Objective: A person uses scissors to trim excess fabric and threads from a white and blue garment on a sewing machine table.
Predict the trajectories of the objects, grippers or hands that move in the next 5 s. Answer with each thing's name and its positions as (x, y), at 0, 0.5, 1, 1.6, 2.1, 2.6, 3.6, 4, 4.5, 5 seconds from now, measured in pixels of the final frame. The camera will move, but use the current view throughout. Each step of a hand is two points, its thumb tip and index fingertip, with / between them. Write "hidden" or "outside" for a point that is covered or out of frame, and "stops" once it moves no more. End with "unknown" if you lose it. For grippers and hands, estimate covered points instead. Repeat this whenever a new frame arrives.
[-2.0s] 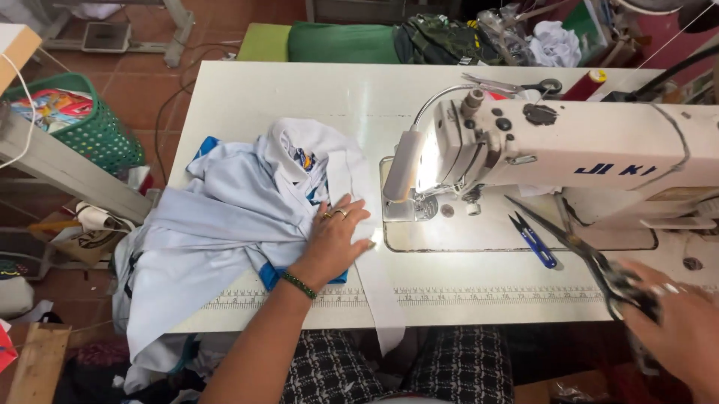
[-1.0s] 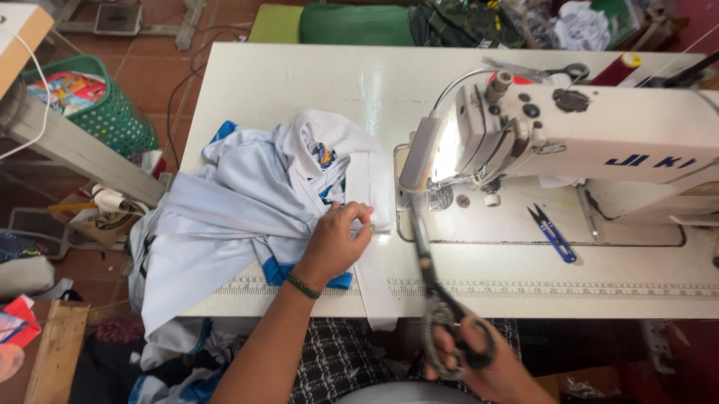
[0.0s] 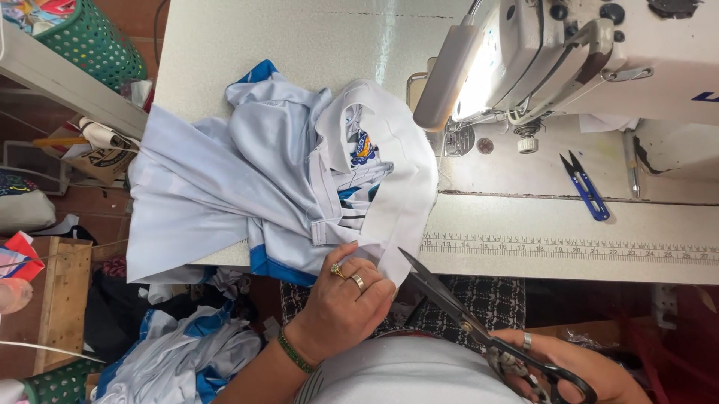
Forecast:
white and blue garment: (286, 182) (287, 185) (283, 186) (270, 180) (278, 180) (277, 178) (278, 179) (275, 184) (273, 191) (255, 188)
large black tailor's scissors: (470, 325) (467, 315) (660, 220) (663, 185) (659, 181) (670, 249) (549, 248) (528, 230) (621, 215) (439, 271)
white fabric strip: (393, 267) (388, 290) (331, 312) stops
left hand: (391, 283)/(386, 294) (386, 298)/(380, 305) (319, 318)/(331, 305) (460, 247)/(447, 183) (416, 204)/(443, 188) (428, 185)/(435, 192) (424, 175)/(430, 180) (433, 203)/(427, 210) (308, 177)/(278, 139) (326, 185)/(337, 185)
right hand: (559, 370)/(483, 340) (544, 367)/(477, 336) (640, 284)/(663, 244) (650, 252)/(659, 212) (650, 250)/(657, 208) (665, 332)/(685, 267) (556, 317)/(562, 260) (541, 292)/(544, 243) (619, 271)/(622, 249) (489, 302)/(478, 232)

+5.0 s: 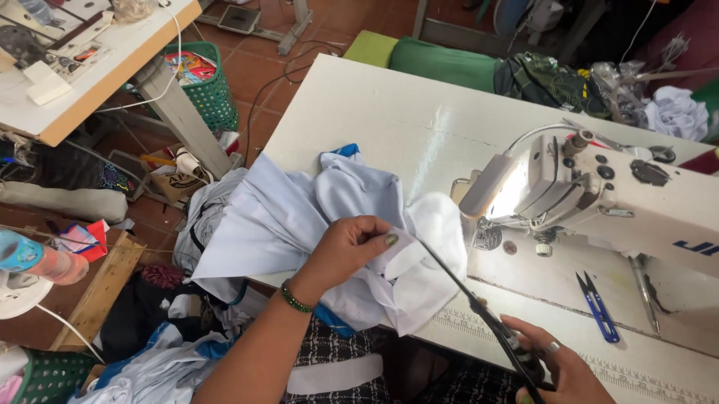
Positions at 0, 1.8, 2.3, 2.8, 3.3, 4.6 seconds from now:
white and blue garment: (331, 230) (333, 243) (326, 231) (323, 229) (321, 230) (341, 250)
large black tailor's scissors: (481, 309) (648, 313) (657, 303) stops
left hand: (395, 238)/(401, 241) (386, 219)/(379, 193) (337, 256)/(349, 254) (338, 241)/(323, 212) (346, 248)/(340, 234) (464, 249)/(466, 249)
right hand: (506, 382)/(503, 318) (641, 361)/(646, 328) (422, 233)/(422, 222) (415, 225)/(418, 219) (435, 216)/(435, 214) (556, 297)/(593, 277)

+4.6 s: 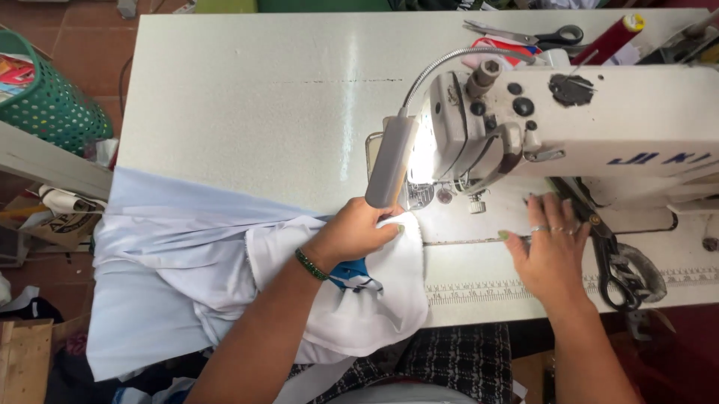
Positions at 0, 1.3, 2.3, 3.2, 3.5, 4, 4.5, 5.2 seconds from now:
white and blue garment: (258, 275) (280, 281) (283, 280) (274, 282) (258, 279) (254, 296) (255, 273) (269, 293)
left hand: (394, 228)/(397, 223) (426, 227)/(432, 212) (421, 223)/(444, 214) (395, 224)/(393, 218) (356, 199)/(369, 184) (340, 237)/(342, 218) (295, 311)/(308, 276) (399, 311)/(384, 258)
right hand: (501, 236)/(531, 202) (433, 256)/(454, 238) (442, 238)/(431, 247) (445, 277)/(441, 269) (425, 286)/(426, 275) (402, 271)/(408, 268) (409, 227)/(412, 219) (419, 225)/(410, 222)

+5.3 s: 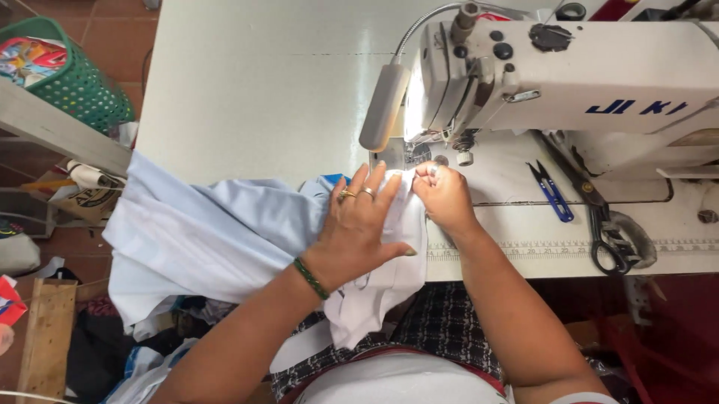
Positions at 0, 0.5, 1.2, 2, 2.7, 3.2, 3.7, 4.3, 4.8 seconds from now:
white and blue garment: (281, 236) (281, 240) (269, 211) (274, 217) (268, 212) (276, 212) (277, 207) (281, 222) (282, 227)
large black tailor's scissors: (589, 191) (589, 191) (589, 191) (589, 191) (586, 194) (587, 195) (615, 255) (456, 299) (445, 294)
left hand: (398, 247)/(398, 176) (368, 152)/(364, 157) (349, 228)/(342, 216) (405, 260)/(408, 250) (392, 215)/(377, 169) (389, 277)/(393, 240) (359, 232)/(358, 230) (404, 233)/(395, 188) (409, 239)/(393, 192)
right hand: (416, 185)/(410, 179) (404, 186)/(403, 176) (393, 207)/(366, 190) (402, 217)/(395, 215) (587, 246)/(594, 226) (612, 262)/(623, 222) (616, 333)/(618, 292) (470, 359)/(462, 323) (448, 355)/(455, 314)

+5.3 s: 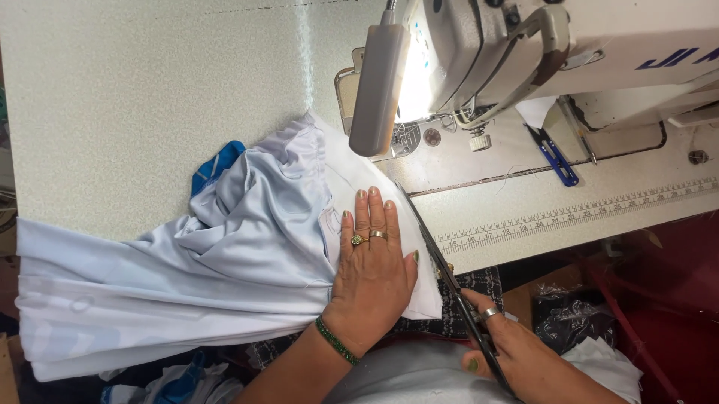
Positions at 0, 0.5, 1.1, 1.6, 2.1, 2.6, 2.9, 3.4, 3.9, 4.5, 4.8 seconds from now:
white and blue garment: (249, 260) (248, 262) (240, 265) (281, 255) (259, 249) (262, 282) (255, 283) (252, 288) (254, 286) (258, 285) (271, 284)
large black tailor's scissors: (449, 278) (452, 274) (496, 269) (527, 291) (524, 284) (472, 271) (464, 272) (475, 273) (470, 272) (474, 271) (490, 264)
left hand: (412, 254)/(390, 201) (416, 265)/(398, 210) (364, 267)/(317, 231) (250, 123)/(268, 124) (394, 205)/(351, 155) (424, 281)/(401, 214) (424, 289)/(403, 222) (422, 299)/(407, 231) (421, 306)/(411, 236) (426, 320)/(418, 248) (426, 288)/(407, 238)
right hand: (456, 355)/(458, 290) (484, 321)/(465, 292) (526, 324)/(496, 302) (542, 341)/(508, 312) (550, 361)/(516, 309) (490, 356)/(469, 288) (476, 351)/(466, 291) (488, 346)/(469, 297) (476, 342)/(466, 306) (467, 338)/(464, 290) (491, 330)/(479, 292)

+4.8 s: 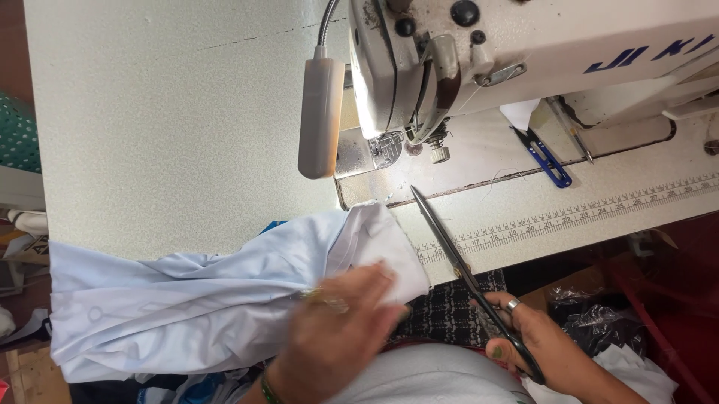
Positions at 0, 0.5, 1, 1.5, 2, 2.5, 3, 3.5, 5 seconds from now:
white and blue garment: (247, 297) (245, 291) (231, 299) (228, 300) (225, 301) (226, 301) (221, 300) (220, 299) (235, 302)
large black tailor's scissors: (464, 275) (466, 268) (439, 262) (443, 275) (433, 276) (430, 274) (431, 281) (427, 269) (465, 290)
left hand: (401, 299)/(376, 251) (356, 208)/(369, 210) (359, 225)/(354, 223) (346, 208)/(353, 211) (349, 223)/(350, 216) (350, 222)/(352, 212) (349, 220)/(355, 214) (356, 231)/(371, 221) (360, 233)/(350, 231)
right hand: (481, 340)/(474, 301) (467, 351)/(484, 269) (449, 347)/(458, 265) (443, 356)/(460, 272) (428, 357)/(447, 270) (427, 366)/(443, 272) (438, 361)/(449, 287) (424, 354)/(441, 269) (463, 373)/(477, 292)

